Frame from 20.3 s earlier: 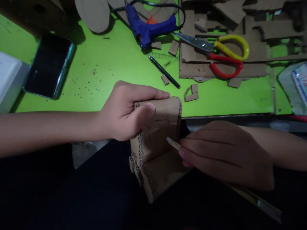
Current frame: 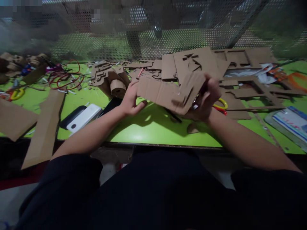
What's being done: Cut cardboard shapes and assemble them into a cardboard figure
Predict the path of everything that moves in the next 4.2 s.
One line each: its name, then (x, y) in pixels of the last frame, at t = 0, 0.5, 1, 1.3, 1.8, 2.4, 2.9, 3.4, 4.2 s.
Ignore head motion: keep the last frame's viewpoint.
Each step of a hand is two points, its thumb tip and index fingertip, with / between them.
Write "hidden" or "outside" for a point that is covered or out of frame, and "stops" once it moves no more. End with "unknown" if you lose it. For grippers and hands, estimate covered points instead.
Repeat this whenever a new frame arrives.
cardboard box body with cut-out openings: (169, 93) (181, 79) (155, 106) (150, 108) (152, 105) stops
yellow craft knife: hidden (205, 91) (181, 113) (175, 112) (182, 120) (194, 134) (181, 135) (187, 134) (179, 123)
round cardboard piece: hidden (138, 86) (140, 87) (141, 87) (162, 117) (164, 120) (163, 122) (167, 126) (167, 127)
left hand: (145, 105)/(145, 89) (132, 85)/(133, 75) (143, 90)/(141, 81) (150, 84)/(142, 75) (160, 116)/(155, 113) (169, 123)/(156, 123) (167, 125)/(156, 120) (168, 127)/(161, 124) (168, 129)/(161, 120)

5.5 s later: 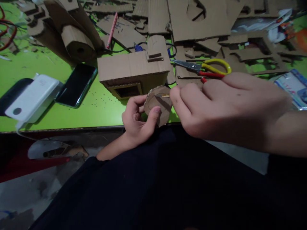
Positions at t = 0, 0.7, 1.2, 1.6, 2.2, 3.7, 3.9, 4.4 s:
yellow craft knife: (167, 96) (168, 96) (168, 100) (169, 98) (173, 99) (177, 96) (173, 93) (180, 96)
round cardboard piece: (158, 105) (161, 104) (159, 104) (158, 101) (162, 102) (165, 100) stops
left hand: (160, 108)/(152, 100) (159, 100)/(149, 110) (159, 106)/(152, 109) (158, 102)/(150, 110) (161, 104)/(153, 112) (163, 100)/(153, 110) (164, 98)/(153, 110) (164, 102)/(154, 111)
right hand: (171, 92)/(191, 110) (179, 90)/(191, 109) (171, 96)/(191, 113) (179, 98)/(193, 111) (182, 97)/(193, 109) (190, 93)/(197, 106) (189, 91)/(190, 103) (196, 95)/(197, 103)

